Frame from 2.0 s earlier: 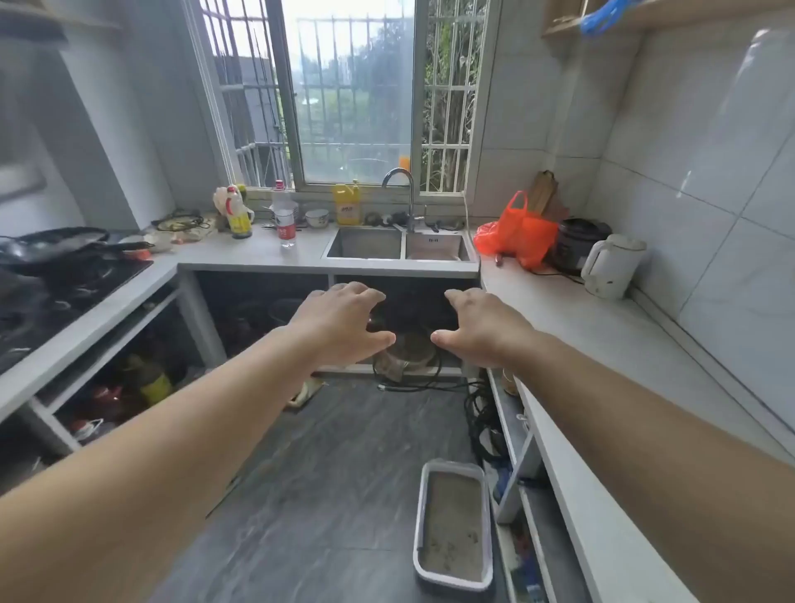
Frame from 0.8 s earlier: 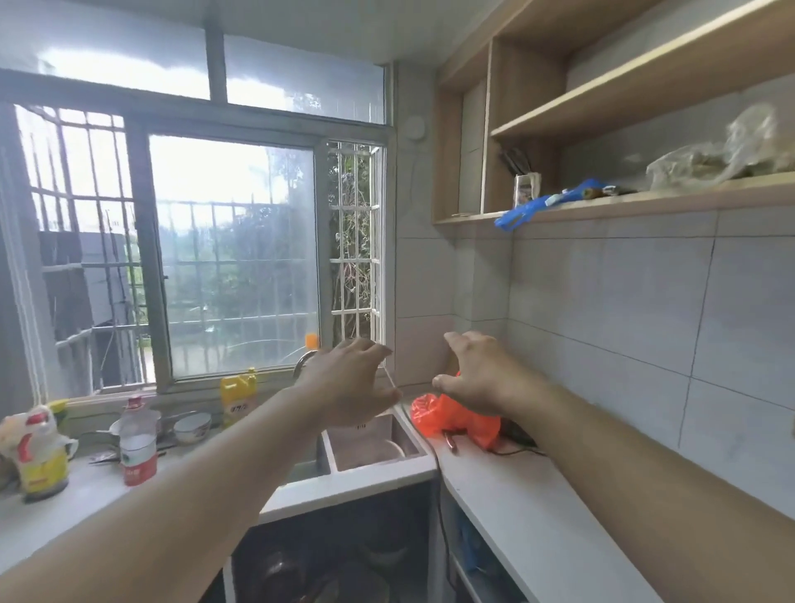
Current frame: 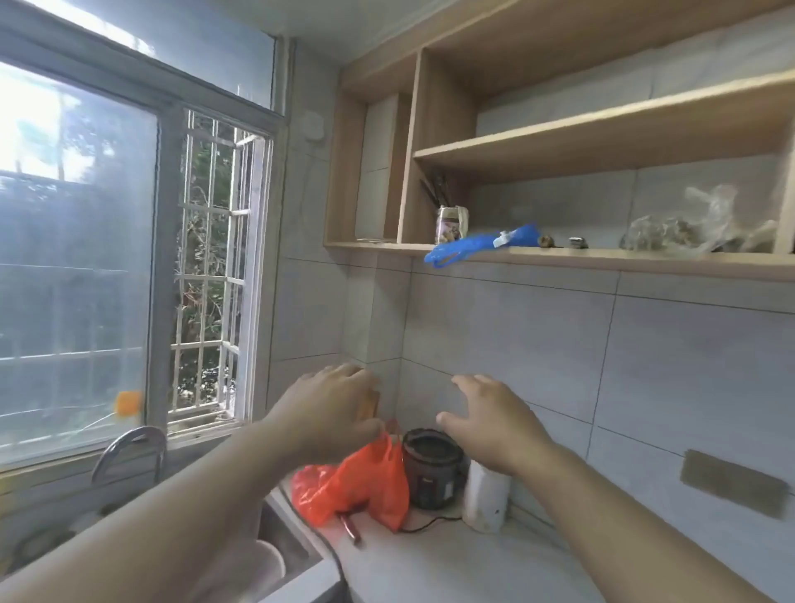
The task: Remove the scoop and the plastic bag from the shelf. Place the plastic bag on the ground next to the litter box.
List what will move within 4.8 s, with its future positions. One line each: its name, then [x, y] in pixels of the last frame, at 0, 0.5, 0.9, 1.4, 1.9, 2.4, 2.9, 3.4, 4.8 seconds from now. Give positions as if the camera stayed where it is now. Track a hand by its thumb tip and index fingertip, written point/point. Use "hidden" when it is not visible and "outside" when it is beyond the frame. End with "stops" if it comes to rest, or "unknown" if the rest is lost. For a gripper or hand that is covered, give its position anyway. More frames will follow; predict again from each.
white slotted litter scoop: [503, 237] [503, 237] [503, 237] [497, 236] [501, 224] [423, 238] [427, 242] [407, 246] [352, 497]
blue plastic bag: [479, 245] [479, 245] [479, 245] [479, 245] [479, 245] [479, 245] [472, 247] [461, 256] [400, 539]
left hand: [383, 420]/[380, 384] [456, 362]/[455, 336] [475, 304]/[472, 290] [464, 292]/[464, 284] [458, 279]/[458, 274] [442, 237]/[450, 243] [434, 273]/[436, 266] [418, 274]/[417, 272] [374, 524]/[372, 531]
right hand: [441, 410]/[455, 385] [492, 361]/[504, 347] [515, 297]/[517, 305] [488, 237]/[500, 238] [498, 230]/[499, 236] [440, 254]/[440, 255] [466, 238]/[464, 249] [466, 263]/[462, 255] [414, 537]/[406, 535]

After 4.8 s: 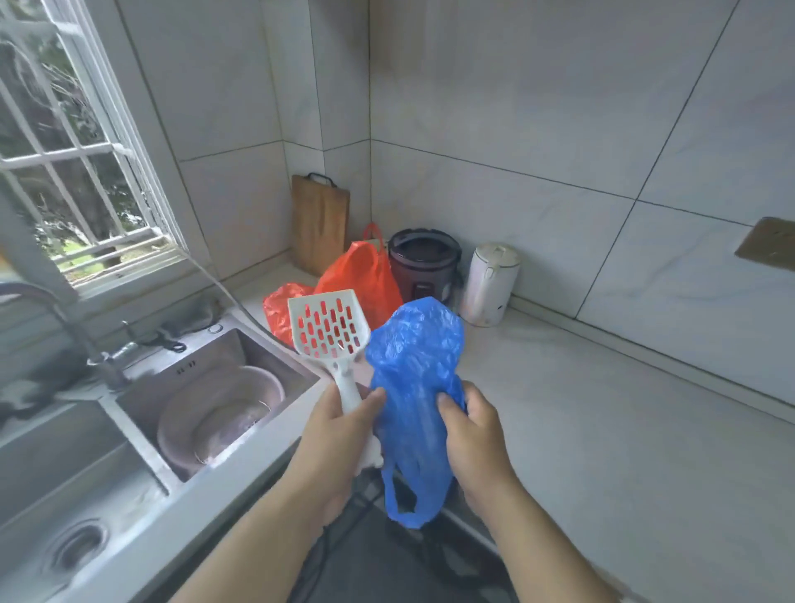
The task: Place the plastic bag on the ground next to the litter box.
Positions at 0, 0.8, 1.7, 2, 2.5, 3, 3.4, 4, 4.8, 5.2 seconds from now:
white slotted litter scoop: [337, 353] [289, 581] outside outside outside outside outside outside outside outside
blue plastic bag: [416, 392] [388, 588] outside outside outside outside outside outside outside outside
left hand: [379, 390]/[378, 400] outside outside outside outside outside unknown
right hand: [438, 392]/[426, 393] outside outside outside outside outside outside outside outside outside

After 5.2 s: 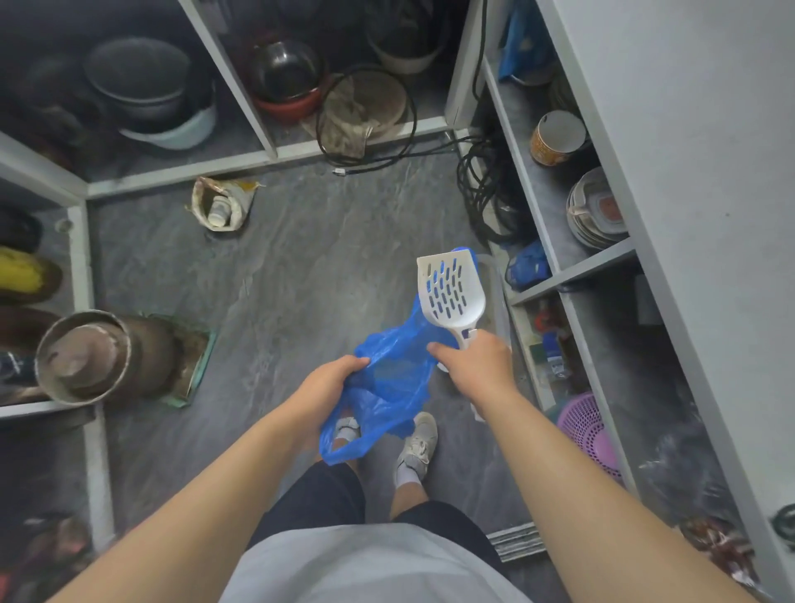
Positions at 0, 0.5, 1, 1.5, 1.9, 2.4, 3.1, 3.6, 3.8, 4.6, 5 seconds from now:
white slotted litter scoop: [457, 312] [441, 302] [442, 288] [440, 301] [461, 360] [476, 367] [400, 239] [431, 220] [433, 255] [474, 351] [460, 318]
blue plastic bag: [390, 379] [383, 411] [381, 401] [394, 390] [438, 490] [430, 485] [341, 350] [345, 292] [356, 286] [387, 401] [399, 374]
left hand: [365, 366]/[379, 380] [380, 346]/[368, 306] [367, 319]/[361, 328] [360, 327]/[346, 339] [426, 410]/[423, 379] [407, 421]/[400, 379] [331, 256]/[349, 261] [335, 240]/[328, 239] [346, 238]/[336, 239] [402, 355]/[412, 321] [431, 347]/[439, 340]
right hand: [429, 342]/[448, 354] [430, 355]/[421, 345] [417, 323]/[427, 326] [430, 341]/[433, 336] [449, 410]/[452, 405] [450, 411]/[460, 408] [362, 276]/[380, 278] [407, 258]/[417, 265] [413, 289]/[423, 289] [450, 386]/[453, 383] [440, 340]/[443, 336]

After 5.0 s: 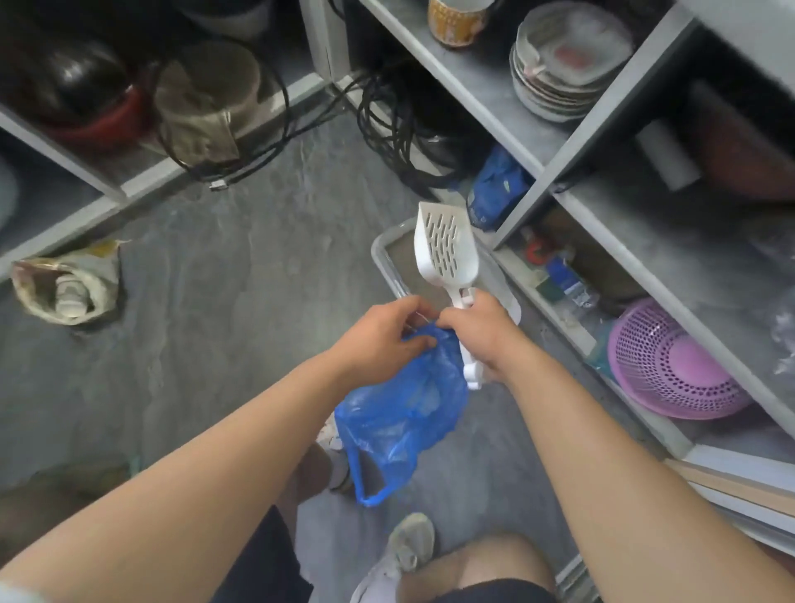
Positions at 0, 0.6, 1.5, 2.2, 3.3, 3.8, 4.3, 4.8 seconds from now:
white slotted litter scoop: [453, 274] [420, 274] [437, 285] [467, 277] [450, 266] [448, 279] [429, 294] [452, 292]
blue plastic bag: [400, 408] [390, 349] [386, 351] [392, 331] [386, 325] [387, 313] [383, 297] [391, 292]
left hand: [430, 341]/[436, 324] [398, 286]/[395, 290] [395, 290]/[389, 298] [413, 297]/[388, 279] [370, 268]/[375, 265] [355, 260]/[356, 256] [360, 261]/[360, 259] [362, 271]/[358, 268]
right hand: [439, 323]/[440, 315] [412, 309]/[415, 307] [418, 315]/[427, 319] [438, 300]/[439, 295] [426, 276]/[429, 285] [410, 302]/[428, 302] [396, 305]/[412, 309] [424, 320]/[424, 308]

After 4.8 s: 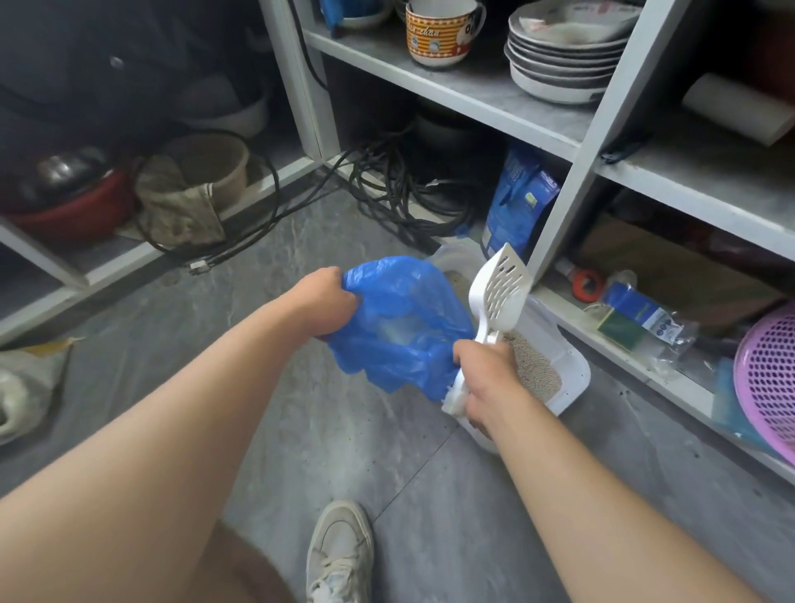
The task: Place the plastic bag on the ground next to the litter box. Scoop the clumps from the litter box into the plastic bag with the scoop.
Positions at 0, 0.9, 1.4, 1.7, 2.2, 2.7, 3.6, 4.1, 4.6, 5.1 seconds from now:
white slotted litter scoop: [492, 313] [423, 364] [402, 367] [411, 386] [398, 396] [390, 379] [381, 368] [430, 330] [532, 358] [517, 328]
blue plastic bag: [400, 326] [382, 419] [365, 414] [365, 423] [363, 423] [353, 420] [345, 422] [342, 419] [330, 418] [330, 418]
left hand: [352, 297]/[347, 298] [361, 439]/[370, 392] [379, 438]/[365, 371] [379, 447]/[359, 376] [373, 456]/[354, 378] [382, 453]/[354, 383] [369, 445]/[340, 388] [392, 431]/[381, 403] [421, 425]/[416, 387] [426, 420]/[448, 372]
right hand: [457, 365]/[454, 347] [426, 403]/[423, 400] [390, 403]/[389, 397] [403, 418]/[407, 414] [403, 427]/[407, 422] [388, 411]/[396, 409] [387, 397]/[386, 391] [425, 359]/[429, 358] [545, 384]/[547, 380] [546, 345]/[546, 341]

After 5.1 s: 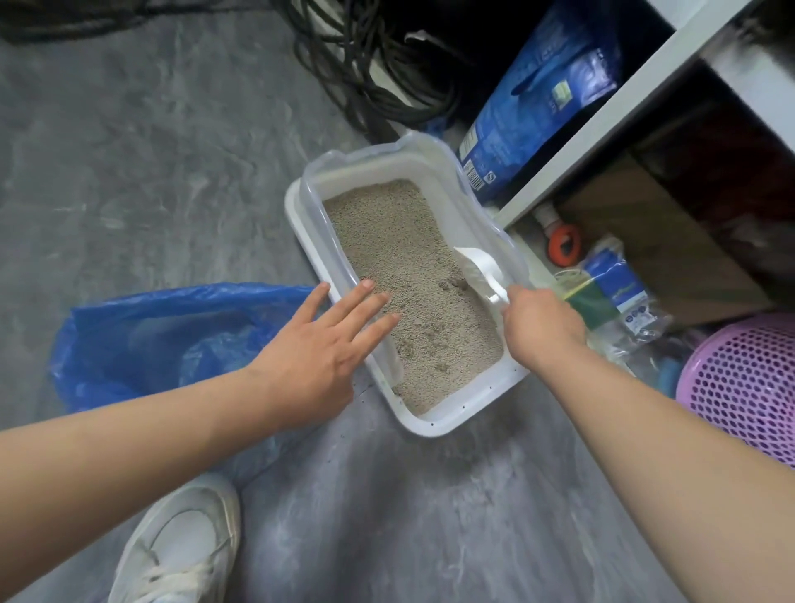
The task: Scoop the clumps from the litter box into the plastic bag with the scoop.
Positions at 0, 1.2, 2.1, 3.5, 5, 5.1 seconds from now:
white slotted litter scoop: [486, 276] [501, 311] [478, 372] [377, 298] [419, 300] [420, 307]
left hand: [336, 379]/[383, 317] [330, 383]/[376, 327] [327, 382]/[368, 328] [323, 385]/[372, 327] [326, 388]/[369, 335] [327, 388]/[369, 335]
right hand: [518, 307]/[516, 302] [539, 313]/[538, 313] [506, 372]/[505, 387] [379, 302]/[373, 321] [433, 319]/[421, 345] [436, 325]/[424, 351]

